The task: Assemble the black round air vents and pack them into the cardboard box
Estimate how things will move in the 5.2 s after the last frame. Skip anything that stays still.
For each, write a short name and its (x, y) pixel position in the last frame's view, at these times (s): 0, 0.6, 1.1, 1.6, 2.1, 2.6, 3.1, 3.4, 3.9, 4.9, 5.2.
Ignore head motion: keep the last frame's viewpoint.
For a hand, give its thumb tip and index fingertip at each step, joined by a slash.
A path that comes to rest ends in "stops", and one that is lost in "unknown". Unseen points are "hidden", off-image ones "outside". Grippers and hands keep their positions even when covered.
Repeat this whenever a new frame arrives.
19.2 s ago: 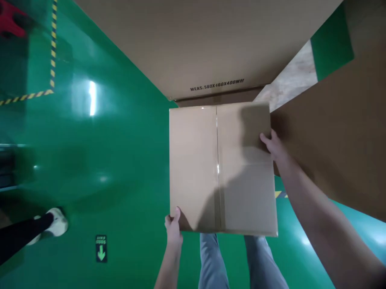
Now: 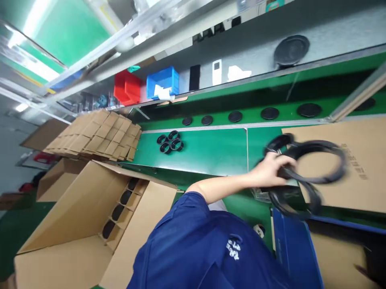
bunch of black plastic rings: (302, 173) (199, 148) stops
bunch of black plastic rings: hidden (247, 158) (240, 155) stops
black round air vent: (188, 121) (188, 121) (185, 123) (189, 124) (190, 135) (199, 140) (197, 140) (192, 143) (205, 137) stops
black round air vent: (207, 120) (207, 120) (207, 120) (207, 120) (207, 120) (207, 120) (207, 120) (207, 120) (207, 120) (188, 125) (183, 136)
left hand: (284, 184)/(293, 169) (199, 144)/(198, 138) (180, 121)/(180, 123) (180, 124)/(182, 125) (179, 129)/(188, 128) (188, 134)/(200, 134) (186, 135)/(199, 134) (185, 138)/(194, 138) (182, 144)/(188, 145) (176, 135)/(181, 135) (174, 134)/(182, 130)

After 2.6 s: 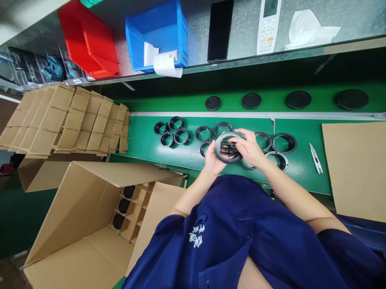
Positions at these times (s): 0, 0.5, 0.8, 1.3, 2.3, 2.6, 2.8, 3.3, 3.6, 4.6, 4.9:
black round air vent: (229, 148) (229, 149) (215, 147) (221, 129) stops
black round air vent: (213, 104) (213, 104) (213, 104) (213, 104) (197, 110) (195, 130) (196, 134) (194, 140) (195, 150) (199, 131) (201, 130)
left hand: (214, 139)/(229, 137) (212, 141)/(229, 138) (204, 140)/(217, 139) (194, 141)/(201, 141) (184, 127)/(190, 125) (183, 126)/(194, 121) (185, 129)/(196, 124) (181, 134)/(196, 131) (185, 142)/(197, 140) (183, 145)/(187, 144) (186, 143)/(188, 143)
right hand: (236, 145)/(228, 142) (251, 134)/(234, 137) (216, 161)/(212, 145) (215, 136)/(221, 121) (198, 111)/(203, 115) (198, 128)/(204, 131) (200, 131)/(199, 129) (201, 129)/(198, 132) (195, 163)/(192, 145) (197, 125)/(200, 117) unknown

